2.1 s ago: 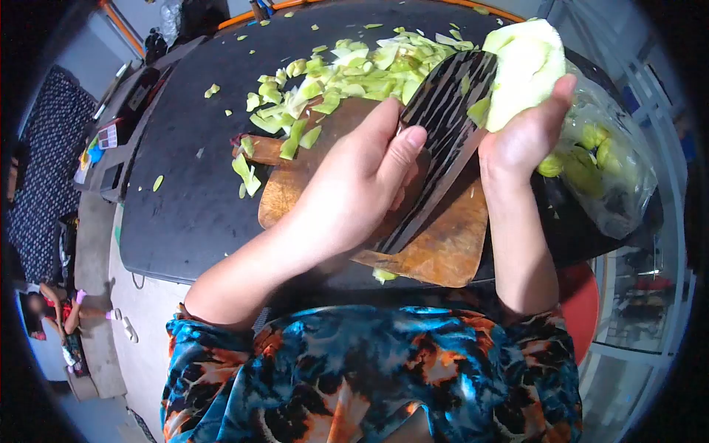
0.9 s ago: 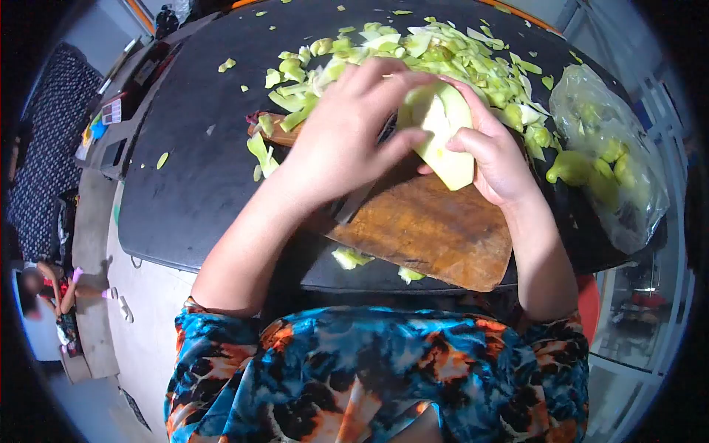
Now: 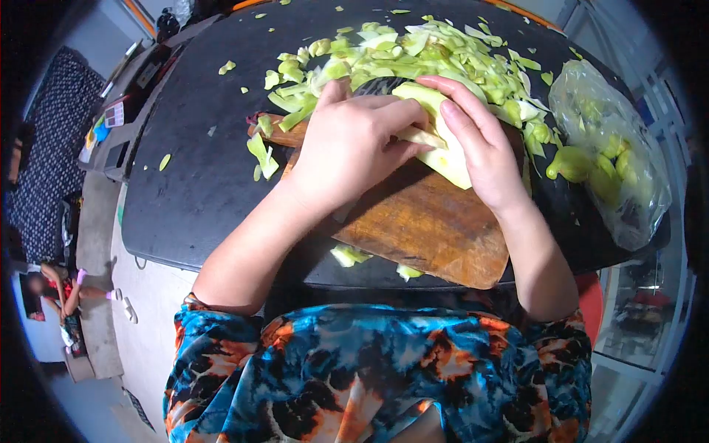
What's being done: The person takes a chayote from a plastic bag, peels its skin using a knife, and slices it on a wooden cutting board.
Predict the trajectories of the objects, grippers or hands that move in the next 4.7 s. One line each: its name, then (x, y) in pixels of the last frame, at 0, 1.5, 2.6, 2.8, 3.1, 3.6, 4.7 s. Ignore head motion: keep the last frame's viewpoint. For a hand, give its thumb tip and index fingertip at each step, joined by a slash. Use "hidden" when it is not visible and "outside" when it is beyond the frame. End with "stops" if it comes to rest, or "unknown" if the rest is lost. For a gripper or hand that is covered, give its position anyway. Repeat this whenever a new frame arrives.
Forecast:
cleaver with striped blade and wooden handle: (371, 144) (371, 144) (371, 144) (371, 144) (365, 116) (446, 92) (449, 119)
peeled chayote half: (441, 131) (475, 96) (404, 57) (315, 54) (253, 45) (318, 84) (352, 115)
pale chayote core piece: (427, 135) (454, 202) hidden hidden hidden hidden hidden
left hand: (415, 147)/(412, 128) (354, 133)/(332, 95) (372, 77)/(363, 56) (334, 65)/(315, 37) (272, 47)/(255, 25) (256, 54)/(317, 49) (309, 69)/(364, 71)
right hand: (443, 105)/(421, 84) (481, 73)/(477, 59) (479, 9)/(399, 9) (370, 8)/(343, 16) (295, 174)/(326, 165) (472, 97)/(475, 71) (491, 112)/(432, 49)

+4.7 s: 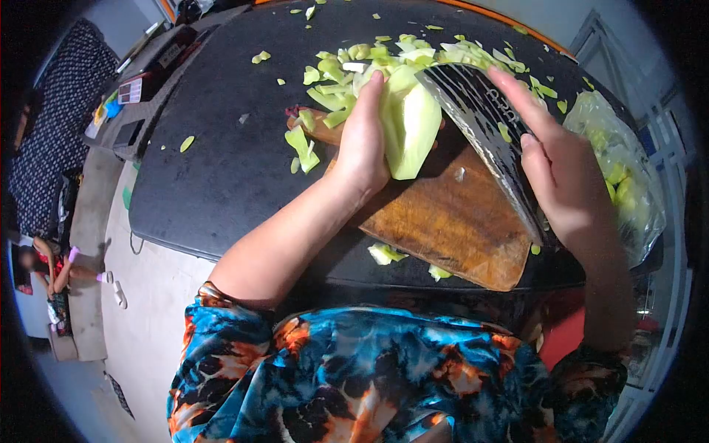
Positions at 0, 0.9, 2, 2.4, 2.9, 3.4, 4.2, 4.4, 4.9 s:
cleaver with striped blade and wooden handle: (493, 138) (485, 166) (491, 152) (476, 173) (462, 182) (493, 183) (494, 190) (504, 181) (500, 164)
peeled chayote half: (409, 122) (407, 133) (411, 130) (404, 135) (406, 134) (423, 143) (412, 127) (417, 127) (420, 135)
left hand: (378, 72)/(421, 84) (372, 87)/(402, 90) (380, 79)/(410, 84) (370, 89)/(400, 93) (370, 93)/(401, 97) (394, 94)/(423, 103) (388, 79)/(419, 87) (388, 78)/(419, 85) (393, 85)/(414, 90)
right hand: (537, 139)/(499, 81) (516, 140)/(483, 95) (530, 124)/(499, 83) (502, 151)/(483, 109) (495, 159)/(485, 112) (526, 157)/(505, 113) (531, 173)/(510, 130) (544, 175)/(525, 129) (535, 153)/(505, 100)

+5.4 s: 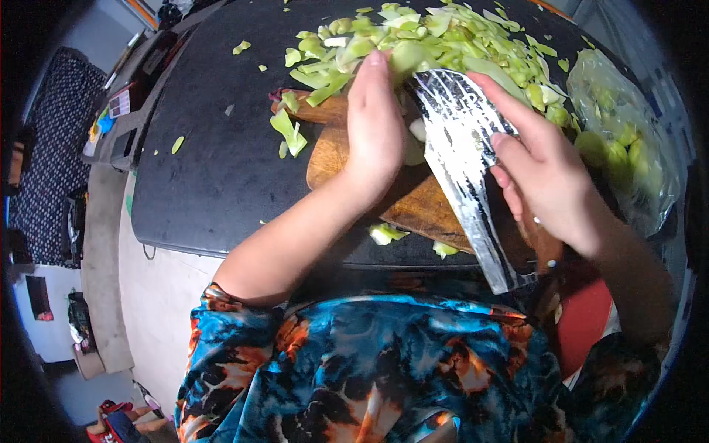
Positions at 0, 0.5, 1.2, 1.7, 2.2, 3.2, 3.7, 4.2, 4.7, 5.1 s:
cleaver with striped blade and wooden handle: (471, 161) (512, 114) (497, 162) (498, 146) (501, 130) (494, 108) (482, 99) (506, 96) (502, 100) (508, 98)
peeled chayote half: (408, 94) (387, 78) (417, 107) (420, 112) (425, 113) (423, 113) (399, 97) (438, 125) stops
left hand: (369, 57)/(401, 59) (348, 30)/(388, 40) (396, 59)/(428, 76) (400, 62)/(429, 77) (400, 61)/(427, 75) (398, 62)/(428, 76) (353, 58)/(393, 59) (417, 72)/(436, 85) (428, 74)/(451, 94) (436, 75)/(450, 92)
right hand: (498, 141)/(472, 90) (548, 117)/(513, 52) (512, 224)/(482, 170) (510, 205)/(476, 156) (530, 191)/(485, 146) (521, 166)/(477, 126) (496, 158)/(453, 115) (526, 150)/(485, 119) (524, 161)/(483, 113) (529, 152)/(484, 109)

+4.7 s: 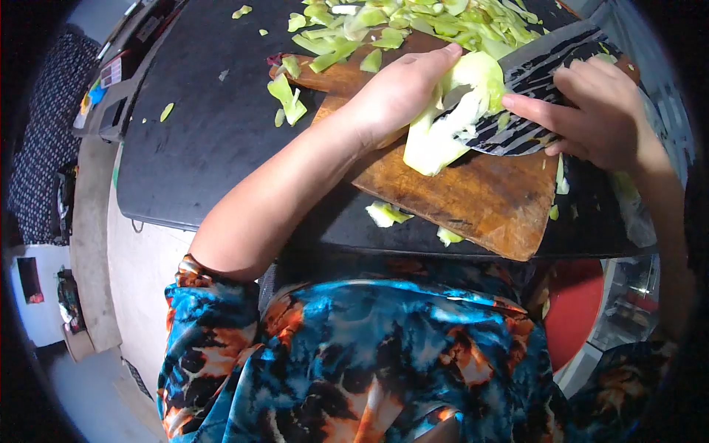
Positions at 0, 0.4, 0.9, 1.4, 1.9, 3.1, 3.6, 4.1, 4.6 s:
cleaver with striped blade and wooden handle: (534, 86) (539, 86) (549, 85) (563, 108) (528, 133) (553, 197) (593, 190) (566, 210) (561, 210)
peeled chayote half: (455, 111) (459, 107) (475, 88) (489, 95) (475, 94) (515, 142) (511, 126) (518, 142) (517, 143)
left hand: (454, 47)/(473, 73) (464, 50)/(474, 70) (507, 124)/(480, 46) (500, 144)/(502, 64) (471, 132)/(478, 69) (501, 181)/(522, 110) (506, 167)/(505, 91) (505, 185)/(509, 103) (506, 180)/(505, 106)
right hand: (549, 154)/(512, 96) (553, 145)/(514, 93) (551, 146)/(522, 80) (564, 175)/(550, 106) (554, 171)/(553, 134) (574, 236)/(572, 195) (614, 238)/(624, 193) (598, 188)/(582, 183) (591, 189)/(578, 175)

